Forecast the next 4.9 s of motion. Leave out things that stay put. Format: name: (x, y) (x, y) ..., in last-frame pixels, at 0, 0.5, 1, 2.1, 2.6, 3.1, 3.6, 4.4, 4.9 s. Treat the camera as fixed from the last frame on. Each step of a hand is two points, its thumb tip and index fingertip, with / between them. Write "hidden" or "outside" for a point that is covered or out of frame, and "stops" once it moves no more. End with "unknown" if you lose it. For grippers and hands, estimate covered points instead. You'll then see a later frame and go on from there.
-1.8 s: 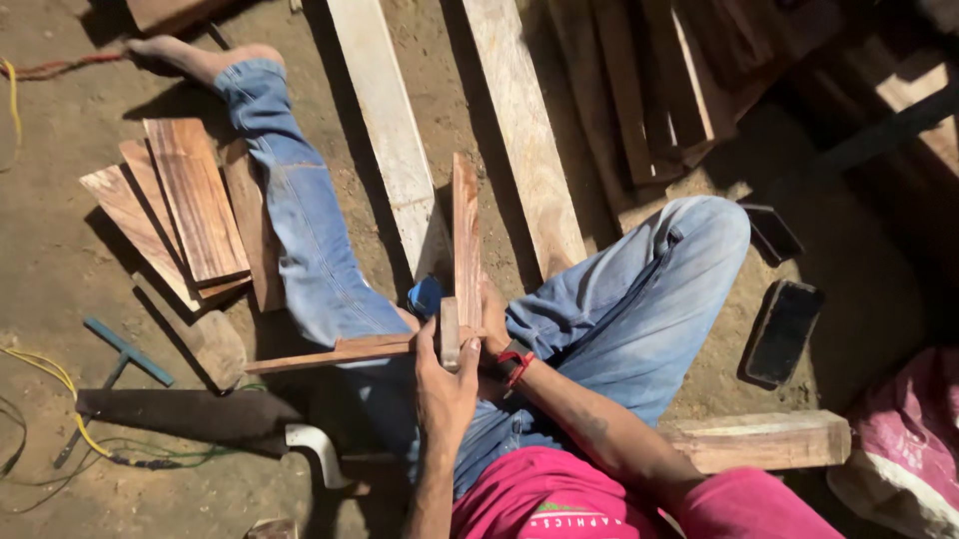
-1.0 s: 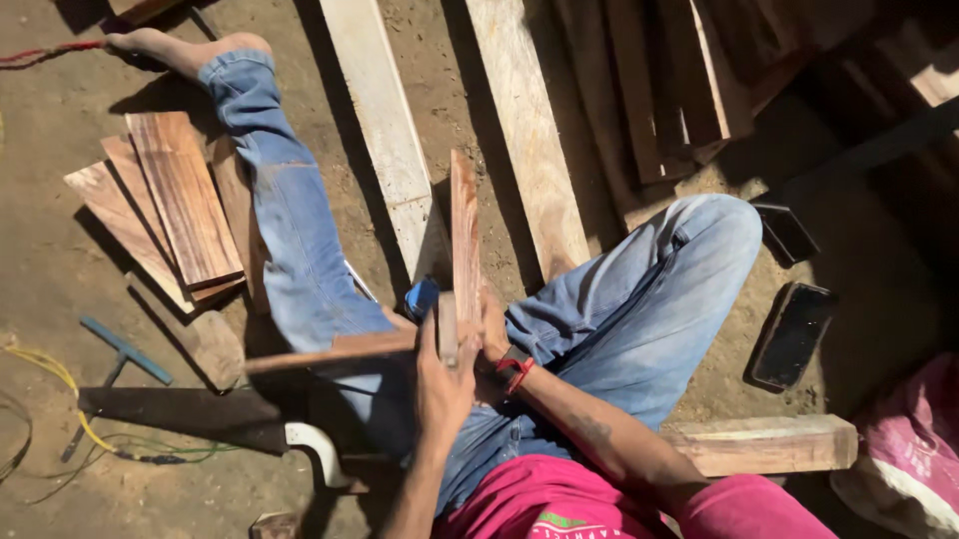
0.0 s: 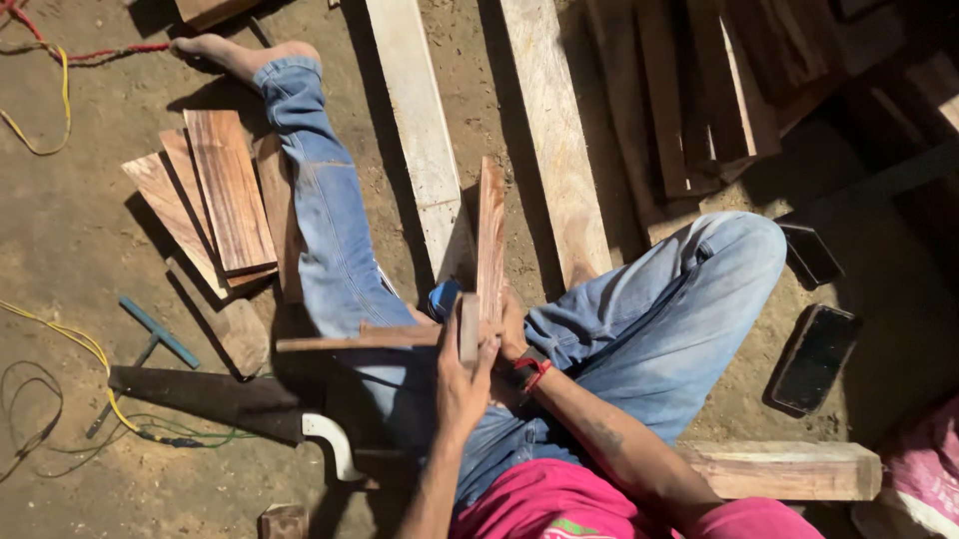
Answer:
wooden marking gauge: (447, 334) (435, 339) (440, 246) (451, 173) (452, 265) (452, 261) (451, 249) (321, 199) (396, 269)
short reddish-brown wooden board: (490, 249) (480, 251) (482, 259) (485, 288) (487, 289) (488, 297) (484, 292) (421, 258) (466, 238)
left hand: (493, 333)/(461, 295) (482, 337)/(449, 294) (484, 249)/(449, 216) (501, 164)/(469, 139) (498, 258)/(463, 225) (498, 258)/(465, 220) (496, 242)/(463, 205) (300, 215)/(344, 188) (400, 293)/(401, 270)
right hand: (493, 272)/(470, 279) (487, 269)/(461, 273) (496, 256)/(463, 259) (497, 280)/(460, 296) (499, 284)/(466, 282) (501, 292)/(465, 294) (497, 289)/(464, 290) (476, 234)/(476, 234) (488, 185)/(493, 172)

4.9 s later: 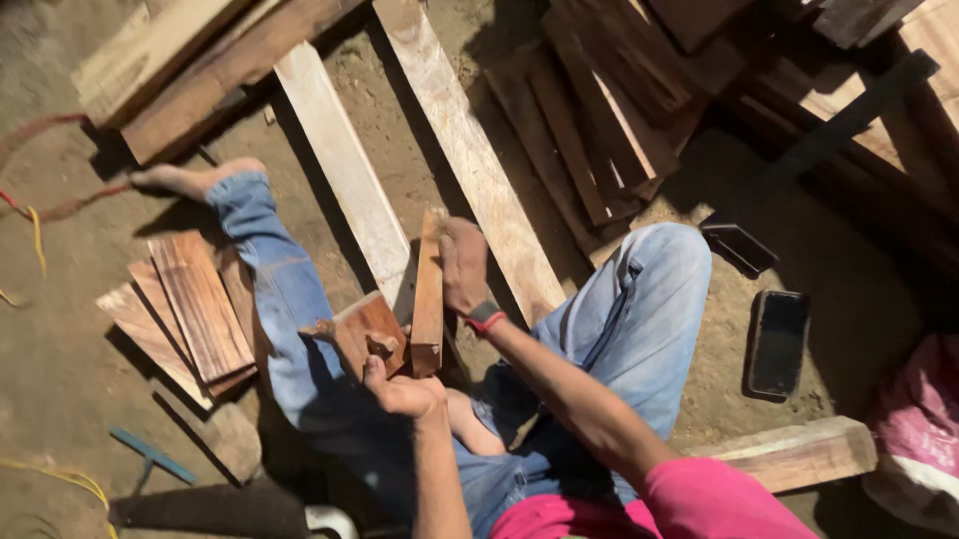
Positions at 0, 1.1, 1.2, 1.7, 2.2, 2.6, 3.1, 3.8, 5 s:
wooden marking gauge: (369, 335) (421, 399) (417, 360) (427, 412) (409, 318) (409, 319) (416, 377) (420, 422) (415, 307)
short reddish-brown wooden board: (429, 292) (447, 310) (446, 309) (445, 305) (446, 304) (445, 304) (443, 306) (444, 305) (452, 327)
left hand: (376, 357)/(375, 335) (469, 385)/(431, 355) (462, 347)/(422, 321) (476, 411)/(434, 382) (453, 315)/(420, 287) (452, 320)/(414, 292) (460, 372)/(422, 342) (465, 423)/(429, 396) (459, 291)/(416, 268)
right hand: (437, 240)/(442, 226) (464, 319)/(441, 334) (462, 326)/(437, 335) (463, 321)/(443, 343) (460, 315)/(428, 322) (456, 313)/(423, 324) (456, 315)/(428, 331) (456, 318)/(433, 336) (461, 330)/(427, 336)

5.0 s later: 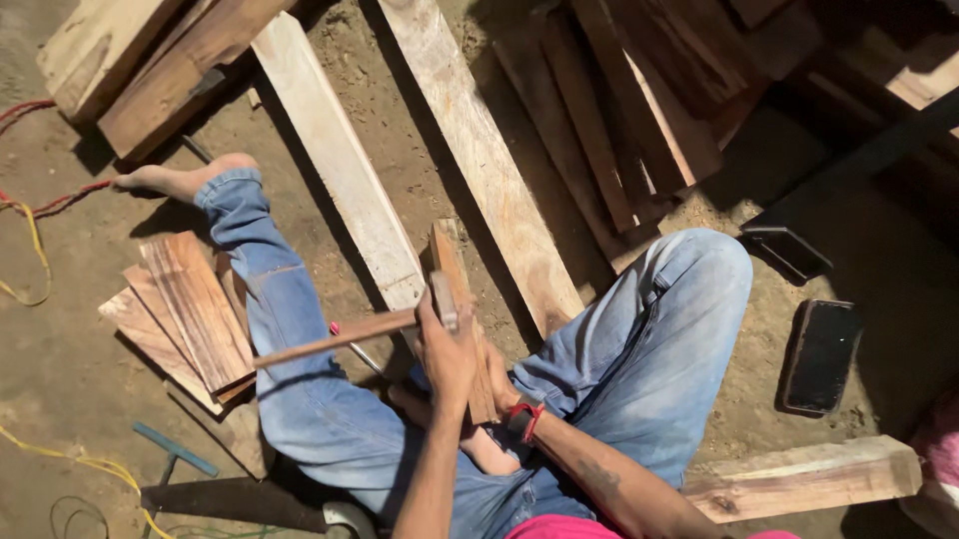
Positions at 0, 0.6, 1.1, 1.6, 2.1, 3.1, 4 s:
wooden marking gauge: (423, 311) (418, 280) (414, 227) (427, 301) (422, 307) (297, 330) (267, 377)
short reddish-brown wooden board: (465, 322) (468, 327) (468, 323) (471, 326) (467, 325) (367, 321) (121, 371)
left hand: (470, 293)/(422, 268) (467, 263)/(426, 240) (460, 215)/(414, 179) (468, 291)/(428, 254) (465, 290)/(425, 250) (373, 322)/(327, 299) (306, 357)/(242, 361)
right hand: (474, 325)/(439, 332) (476, 325)/(441, 332) (477, 322)/(442, 330) (476, 334)/(447, 330) (475, 328)/(443, 332) (465, 315)/(454, 302) unknown

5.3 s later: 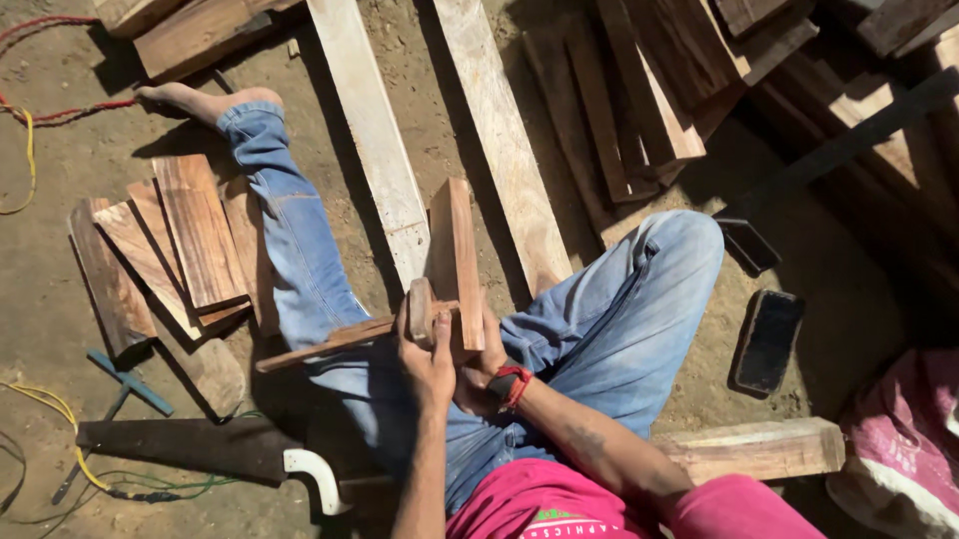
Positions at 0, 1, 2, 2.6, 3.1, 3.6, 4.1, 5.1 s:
wooden marking gauge: (405, 319) (414, 346) (412, 269) (414, 264) (419, 345) (417, 257) (415, 329) (415, 308)
left hand: (446, 316)/(414, 293) (461, 333)/(427, 302) (457, 273)/(421, 233) (460, 273)/(426, 239) (466, 348)/(428, 311) (462, 261)/(427, 226) (463, 331)/(428, 298) (464, 304)/(425, 268)
right hand: (481, 291)/(440, 302) (467, 297)/(435, 305) (464, 290)/(430, 292) (463, 300)/(437, 300) (466, 306)/(440, 315) (465, 298)/(436, 297) stops

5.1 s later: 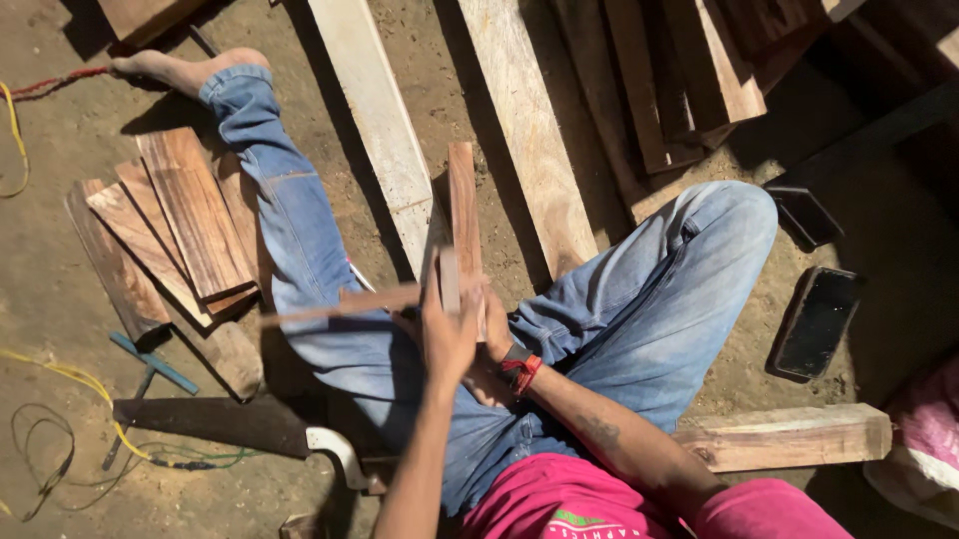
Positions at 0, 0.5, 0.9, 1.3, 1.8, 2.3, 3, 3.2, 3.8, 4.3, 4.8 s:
wooden marking gauge: (427, 290) (423, 369) (419, 246) (437, 236) (428, 247) (430, 185) (424, 164) (426, 212) (424, 171) (425, 184) (428, 175)
short reddish-brown wooden board: (466, 241) (467, 240) (475, 242) (474, 263) (465, 266) (469, 280) (468, 276) (467, 277) (466, 288) stops
left hand: (478, 285)/(436, 247) (472, 368)/(431, 333) (468, 247)/(430, 218) (484, 216)/(443, 190) (477, 239)/(436, 212) (478, 189)/(438, 162) (477, 164)/(437, 134) (474, 210)/(436, 180) (472, 172)/(434, 135) (474, 186)/(435, 150) (474, 178)/(440, 144)
right hand: (481, 270)/(453, 273) (480, 264)/(454, 271) (493, 253)/(456, 256) (485, 272)/(441, 279) (476, 282)/(444, 277) (482, 291)/(443, 296) (482, 286)/(445, 294) (482, 290)/(449, 293) (483, 299)/(446, 313) stops

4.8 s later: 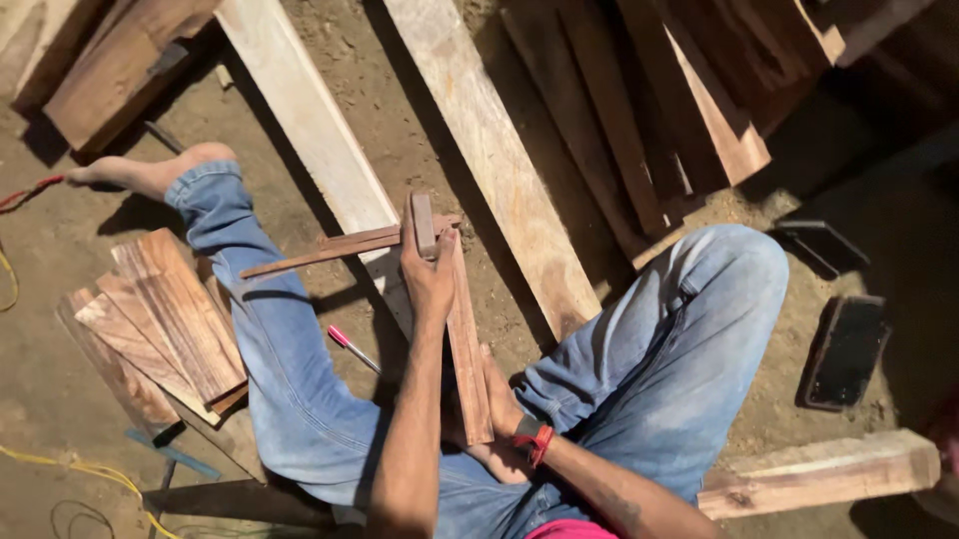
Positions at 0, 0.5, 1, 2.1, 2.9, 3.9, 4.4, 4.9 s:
wooden marking gauge: (405, 232) (409, 239) (408, 253) (410, 257) (418, 224) (424, 270) (412, 209) (337, 205)
short reddish-brown wooden board: (465, 335) (467, 336) (468, 333) (467, 324) (473, 329) (477, 319) (475, 315) (473, 323)
left hand: (453, 229)/(412, 196) (456, 241)/(414, 211) (458, 249)/(417, 217) (440, 248)/(416, 212) (459, 225)/(419, 188) (469, 265)/(430, 231) (461, 200)/(413, 157) (386, 207)/(359, 172)
right hand: (483, 344)/(450, 360) (488, 344)/(452, 356) (487, 342)/(452, 346) (486, 332)/(449, 349) (490, 339)/(449, 349) (491, 332)/(451, 333) (490, 324)/(449, 324) (492, 344)/(461, 347)

